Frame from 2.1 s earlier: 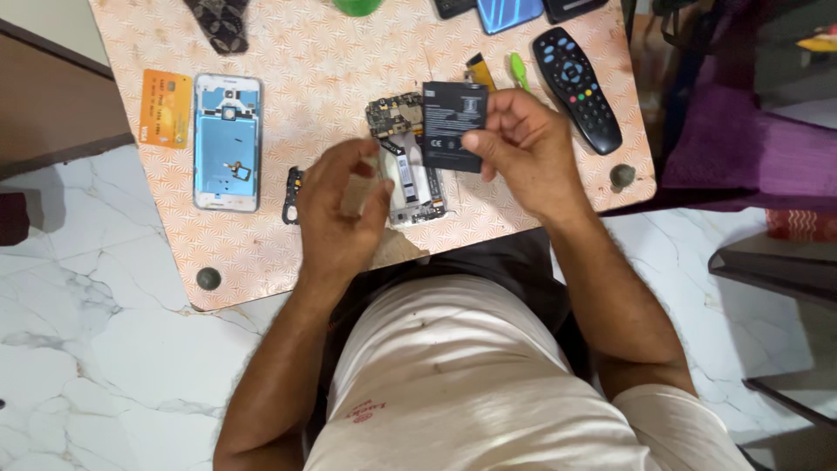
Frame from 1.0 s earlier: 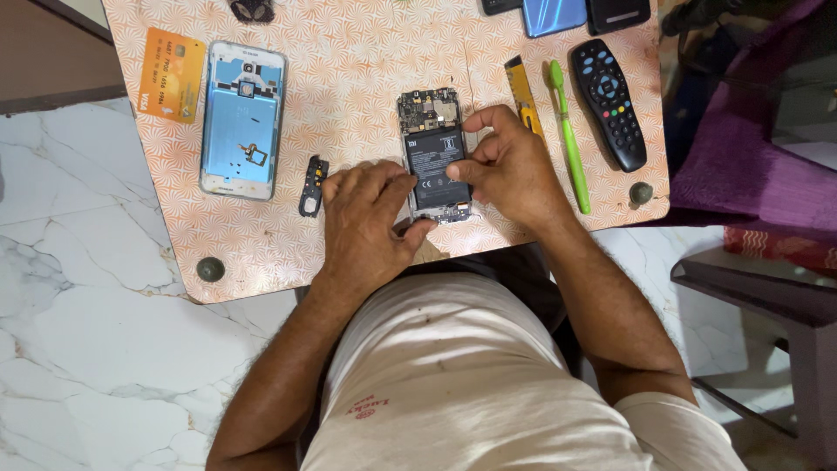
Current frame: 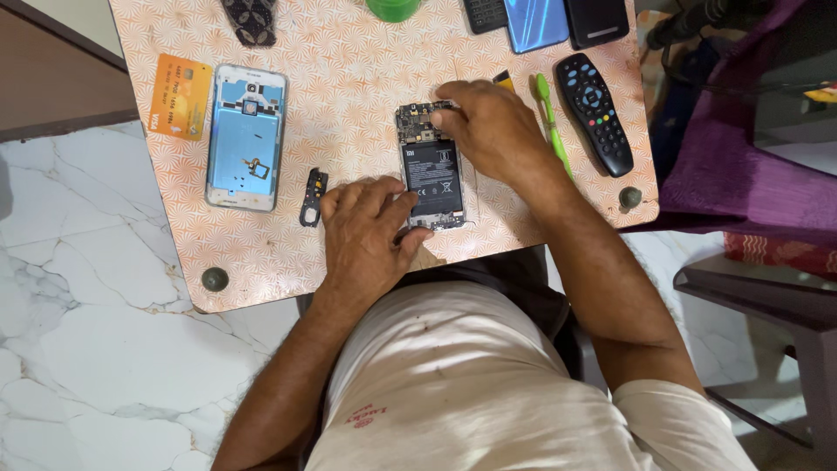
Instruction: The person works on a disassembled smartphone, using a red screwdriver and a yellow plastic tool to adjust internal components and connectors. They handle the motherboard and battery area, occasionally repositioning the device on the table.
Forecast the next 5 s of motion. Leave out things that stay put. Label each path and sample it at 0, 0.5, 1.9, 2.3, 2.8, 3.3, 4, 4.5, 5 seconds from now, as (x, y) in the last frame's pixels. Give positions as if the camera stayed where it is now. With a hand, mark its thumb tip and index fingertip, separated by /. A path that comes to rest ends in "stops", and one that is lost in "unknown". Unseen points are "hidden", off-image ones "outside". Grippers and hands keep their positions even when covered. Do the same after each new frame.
disassembled white smartphone: (430, 166) (431, 168) (418, 195) (421, 199) (419, 201) (419, 202) (419, 202) (413, 200) (431, 205)
black phone battery: (432, 179) (434, 181) (424, 206) (426, 211) (423, 213) (423, 213) (422, 213) (417, 208) (435, 219)
left hand: (429, 238)/(414, 197) (428, 237)/(415, 196) (431, 268)/(418, 214) (434, 271)/(421, 220) (432, 268)/(418, 220) (433, 269)/(416, 224) (437, 271)/(409, 225) (437, 271)/(397, 220) (452, 285)/(413, 233)
right hand: (432, 114)/(439, 92) (427, 115)/(440, 107) (456, 147)/(444, 102) (442, 151)/(423, 102) (436, 158)/(420, 114) (430, 148)/(411, 130) (412, 153)/(412, 134) (409, 149)/(415, 119) (432, 187)/(430, 115)

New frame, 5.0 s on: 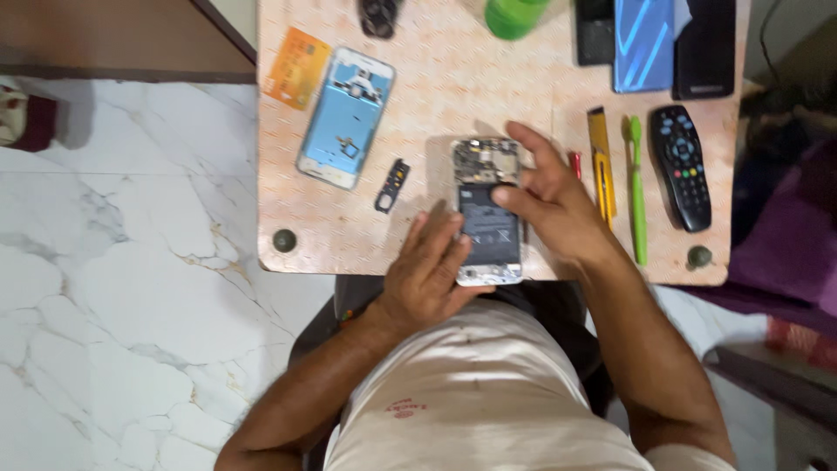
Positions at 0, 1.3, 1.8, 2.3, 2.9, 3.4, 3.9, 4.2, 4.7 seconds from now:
disassembled white smartphone: (488, 211) (516, 235) (511, 234) (517, 204) (506, 212) stops
black phone battery: (489, 225) (519, 255) (513, 253) (516, 222) (502, 230) (501, 232) (500, 239) (506, 241) (507, 237)
left hand: (491, 293)/(469, 233) (509, 183)/(509, 185) (524, 187)/(519, 188) (503, 162)/(517, 151) (496, 172)/(498, 176) (494, 176)/(491, 180) (493, 179)/(495, 179) (497, 187)/(500, 183) (500, 185)/(506, 178)
right hand: (495, 193)/(505, 125) (529, 233)/(560, 152) (530, 220)/(541, 152) (550, 157)/(541, 123) (556, 190)/(535, 194) (551, 213)/(529, 199) (540, 232)/(526, 194) (544, 237)/(533, 199) (545, 229)/(532, 192)

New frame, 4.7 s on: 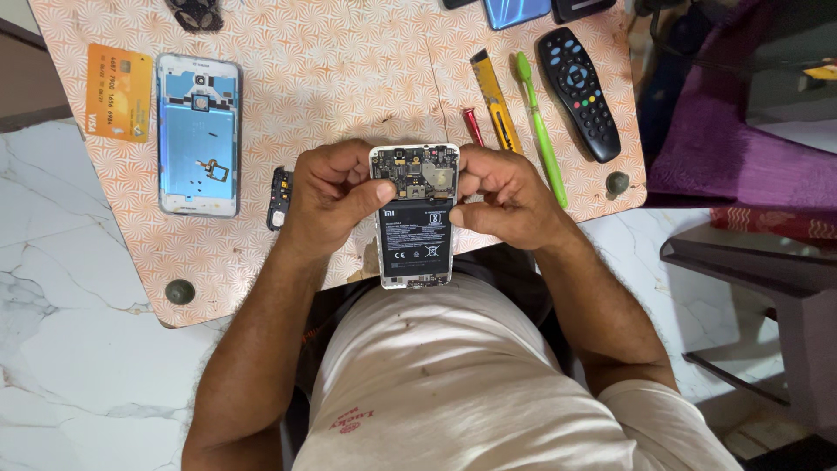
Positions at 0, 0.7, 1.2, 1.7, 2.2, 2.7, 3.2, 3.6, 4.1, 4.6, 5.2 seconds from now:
disassembled white smartphone: (415, 216) (419, 217) (417, 219) (414, 225) (413, 227) (412, 228) (411, 226) (413, 219) (414, 218) (393, 175) (387, 170)
black phone battery: (416, 238) (418, 240) (415, 243) (412, 248) (409, 249) (406, 250) (406, 248) (410, 242) (411, 239) (402, 197) (394, 191)
left hand: (390, 187)/(397, 175) (391, 189)/(397, 180) (391, 188)/(395, 180) (389, 185)/(399, 177) (388, 185)/(396, 180) (387, 184)/(391, 184) (387, 183)/(397, 174) (393, 183)/(399, 177) (393, 183)/(399, 174) (363, 142)/(366, 147) (352, 137)/(354, 135)
right hand: (456, 217)/(433, 181) (467, 175)/(436, 169) (470, 185)/(435, 170) (463, 195)/(433, 170) (460, 204)/(431, 172) (456, 205)/(430, 170) (452, 205)/(429, 171) (463, 188)/(433, 170) (463, 176)/(433, 172) (450, 231)/(443, 109) (456, 241)/(461, 227)

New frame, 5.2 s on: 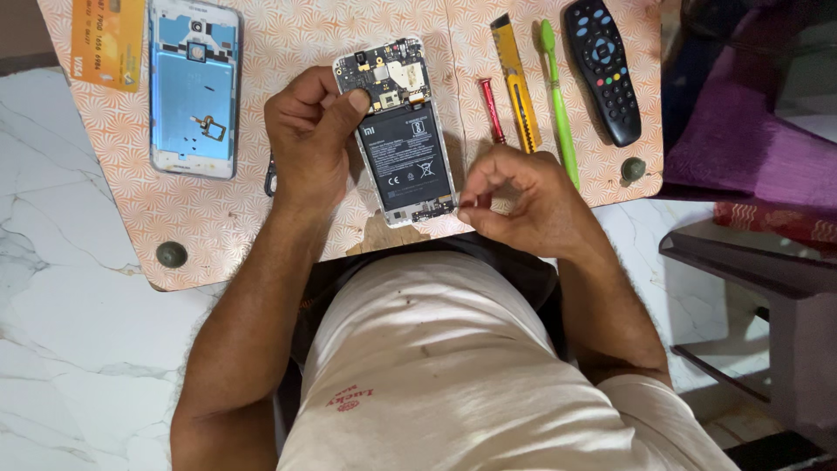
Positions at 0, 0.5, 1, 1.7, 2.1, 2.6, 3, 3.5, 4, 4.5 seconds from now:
disassembled white smartphone: (398, 133) (403, 135) (410, 132) (408, 134) (413, 133) (408, 131) (416, 132) (420, 111) (428, 107) (428, 107)
black phone battery: (404, 157) (410, 158) (414, 155) (411, 158) (416, 155) (410, 154) (419, 155) (425, 136) (431, 129) (428, 130)
left hand: (363, 94)/(365, 91) (368, 96)/(371, 94) (378, 90)/(375, 109) (377, 91)/(377, 101) (380, 91)/(386, 87) (376, 89)/(379, 94) (381, 91)/(381, 101) (364, 82)/(384, 73) (406, 123)/(401, 48) (404, 124)/(406, 55)
right hand: (465, 215)/(472, 200) (466, 192)/(474, 179) (545, 343)/(493, 282) (526, 350)/(528, 260) (505, 326)/(531, 228) (465, 266)/(507, 151) (464, 173)/(565, 25) (431, 113)/(423, 83) (457, 100)/(437, 80) (461, 106)/(437, 74)

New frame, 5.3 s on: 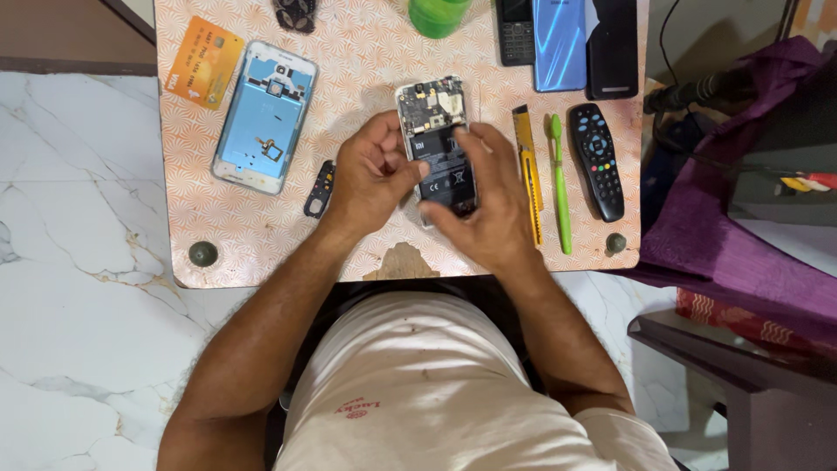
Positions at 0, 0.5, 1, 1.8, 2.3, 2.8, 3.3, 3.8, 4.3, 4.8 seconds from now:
disassembled white smartphone: (438, 149) (458, 155) (517, 139) (448, 158) (446, 154) (441, 155) (438, 156) (436, 158) stops
black phone battery: (443, 167) hidden hidden (459, 175) (456, 172) (453, 173) (451, 176) (447, 176) stops
left hand: (425, 167)/(423, 119) (410, 156)/(410, 123) (411, 153)/(412, 131) (411, 162)/(429, 145) (416, 168)/(430, 145) (408, 158)/(422, 156) (421, 169)/(416, 170) (414, 166)/(424, 158) (405, 166)/(420, 159) (402, 167)/(418, 161)
right hand: (425, 206)/(465, 131) (490, 213)/(452, 137) (587, 173)/(494, 132) (448, 212)/(458, 143) (445, 213)/(456, 142) (440, 215)/(453, 144) (440, 216)/(450, 146) (437, 215)/(449, 148) (433, 213)/(448, 149) (429, 214)/(447, 150)

